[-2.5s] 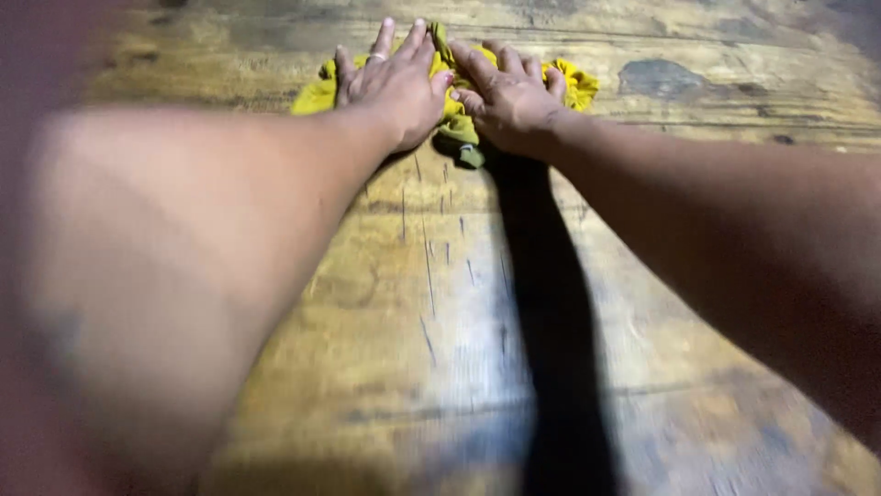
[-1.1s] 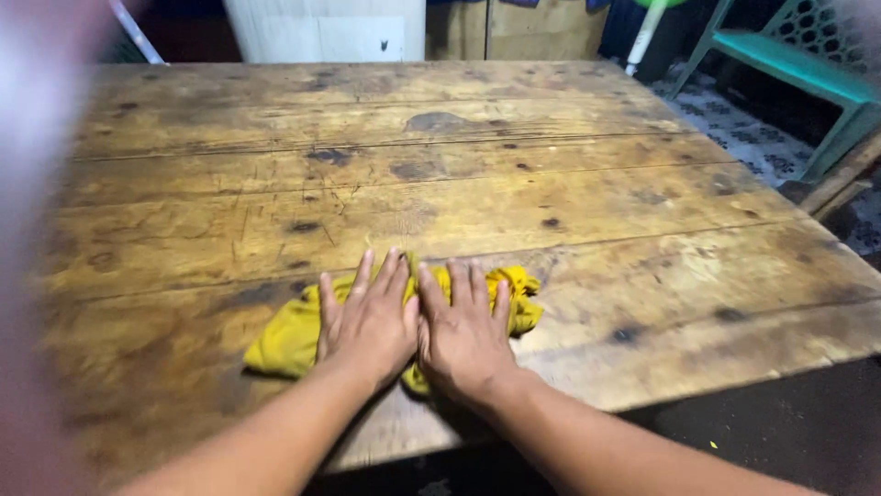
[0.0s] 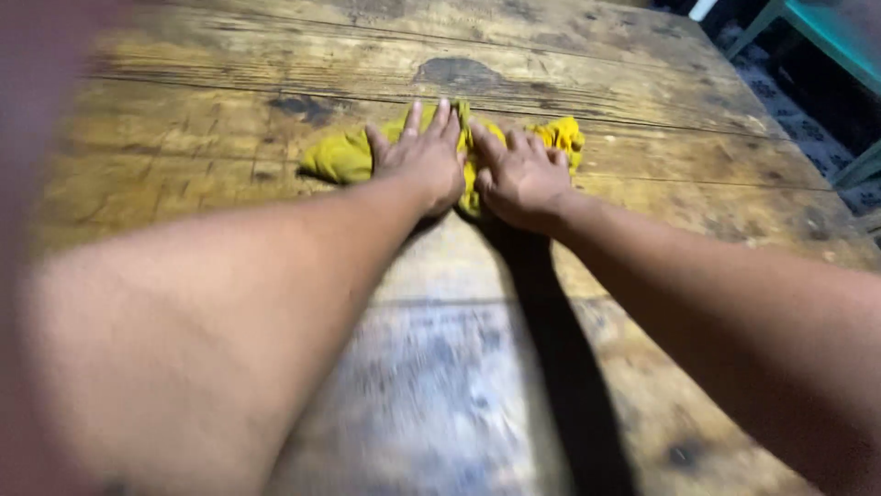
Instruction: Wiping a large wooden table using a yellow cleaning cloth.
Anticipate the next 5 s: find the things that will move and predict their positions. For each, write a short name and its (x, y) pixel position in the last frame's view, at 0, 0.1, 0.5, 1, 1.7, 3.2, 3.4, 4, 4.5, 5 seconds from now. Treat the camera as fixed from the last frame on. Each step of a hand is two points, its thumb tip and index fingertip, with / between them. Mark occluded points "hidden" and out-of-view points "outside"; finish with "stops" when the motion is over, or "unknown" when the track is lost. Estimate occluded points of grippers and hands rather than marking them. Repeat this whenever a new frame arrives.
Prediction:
yellow cleaning cloth: (452, 156) (454, 195) (535, 412) (567, 408) (555, 123) (746, 388) (702, 272) (667, 143) (785, 288) outside
left hand: (460, 158)/(453, 114) (468, 195)/(458, 146) (555, 419)/(531, 342) (587, 380)/(557, 313) (570, 109)/(557, 77) (780, 367)/(749, 305) (736, 257)/(712, 214) (687, 128)/(672, 99) (810, 292)/(786, 237) outside
right hand: (480, 175)/(473, 122) (489, 220)/(481, 166) (586, 442)/(567, 356) (612, 413)/(597, 337) (580, 128)/(577, 87) (785, 390)/(772, 328) (730, 275)/(726, 224) (692, 149)/(691, 107) (815, 308)/(799, 252) outside

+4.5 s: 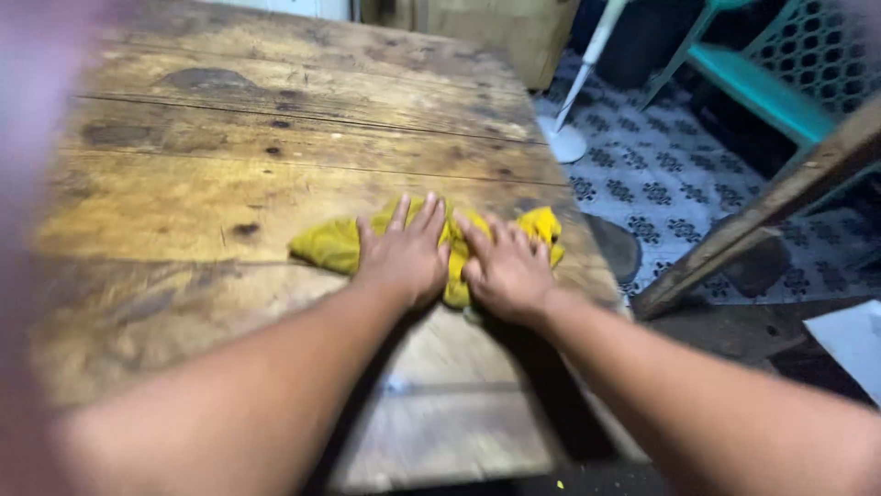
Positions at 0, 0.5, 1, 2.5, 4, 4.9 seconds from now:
yellow cleaning cloth: (440, 248) (493, 406) (503, 254) (437, 98) (496, 78) (343, 47)
left hand: (445, 248)/(439, 202) (511, 401)/(490, 333) (518, 233)/(500, 198) (442, 81)/(415, 64) (487, 69)/(459, 62) (339, 31)/(305, 24)
right hand: (468, 266)/(462, 218) (535, 419)/(521, 350) (533, 254)/(520, 207) (453, 92)/(429, 67) (496, 71)/(471, 52) (345, 38)/(312, 19)

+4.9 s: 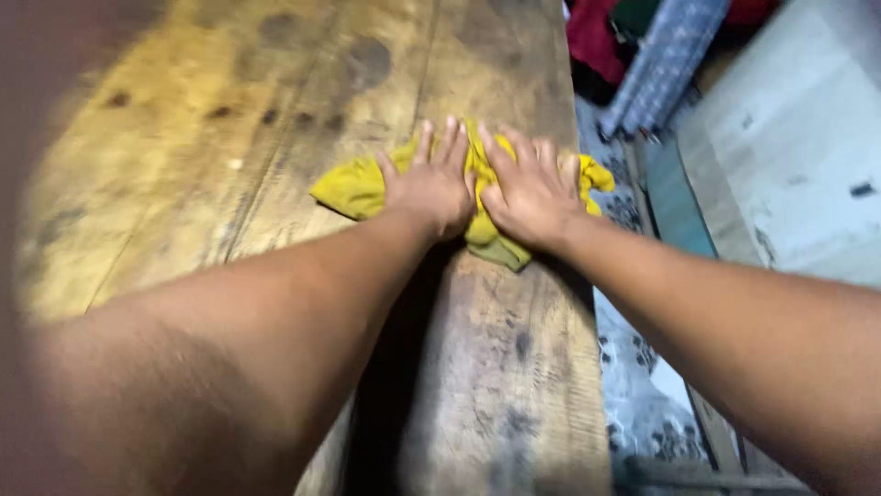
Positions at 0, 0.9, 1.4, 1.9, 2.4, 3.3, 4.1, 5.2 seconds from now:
yellow cleaning cloth: (468, 186) (501, 439) (452, 128) (452, 103) (544, 253) (245, 217) (535, 269) (94, 398)
left hand: (470, 163)/(457, 114) (506, 406)/(458, 339) (458, 101)/(419, 79) (458, 89)/(422, 63) (545, 271)/(491, 239) (226, 202)/(169, 196) (549, 295)/(493, 319) (106, 397)/outside
right hand: (487, 184)/(482, 123) (510, 401)/(491, 331) (452, 98)/(435, 73) (447, 88)/(425, 51) (561, 247)/(518, 200) (220, 206)/(161, 181) (578, 240)/(541, 252) (131, 392)/(9, 393)

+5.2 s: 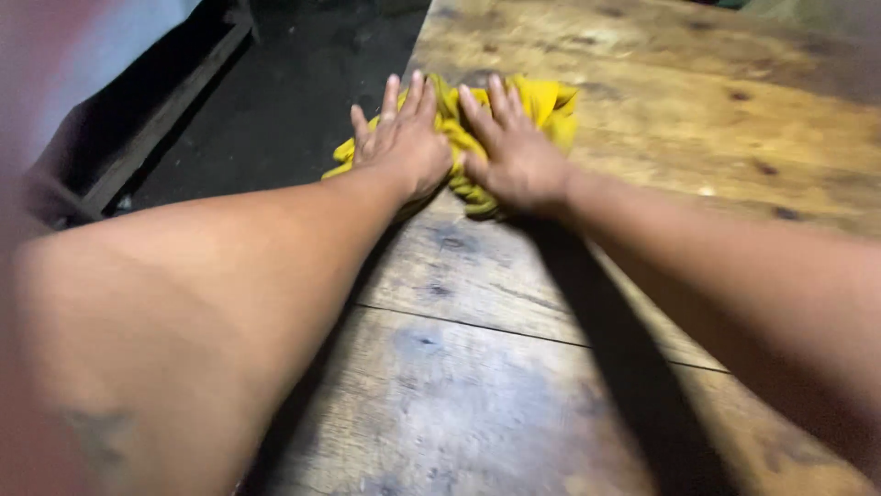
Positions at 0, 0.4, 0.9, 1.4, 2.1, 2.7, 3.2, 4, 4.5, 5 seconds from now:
yellow cleaning cloth: (454, 138) (528, 317) outside (633, 418) (602, 375) (624, 378) (653, 470) (619, 266) (623, 179) outside
left hand: (454, 143)/(422, 80) (504, 327)/(506, 236) (671, 419)/(604, 328) (642, 290)/(566, 203) (520, 285)/(467, 188) (568, 336)/(544, 278) (683, 495)/(645, 368) (620, 235)/(627, 182) (615, 179)/(626, 125) outside
right hand: (457, 157)/(459, 93) (604, 392)/(585, 322) outside/(799, 468) outside (813, 248)/(824, 205) (794, 224)/(785, 182) outside/(653, 384) (613, 274)/(623, 205) (609, 198)/(622, 151) outside

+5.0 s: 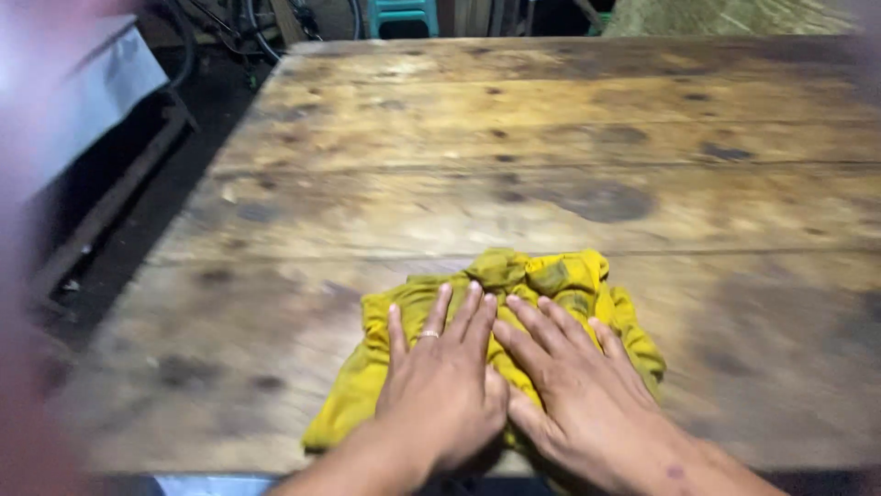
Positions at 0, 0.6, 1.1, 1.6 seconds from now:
yellow cleaning cloth: (493, 355) (599, 308) (571, 157) (642, 253)
left hand: (490, 378)/(487, 292) (608, 277)/(595, 226) (574, 134)/(560, 116) (651, 244)/(627, 211)
right hand: (511, 396)/(502, 322) (613, 312)/(602, 251) (573, 149)/(569, 127) (661, 263)/(642, 218)

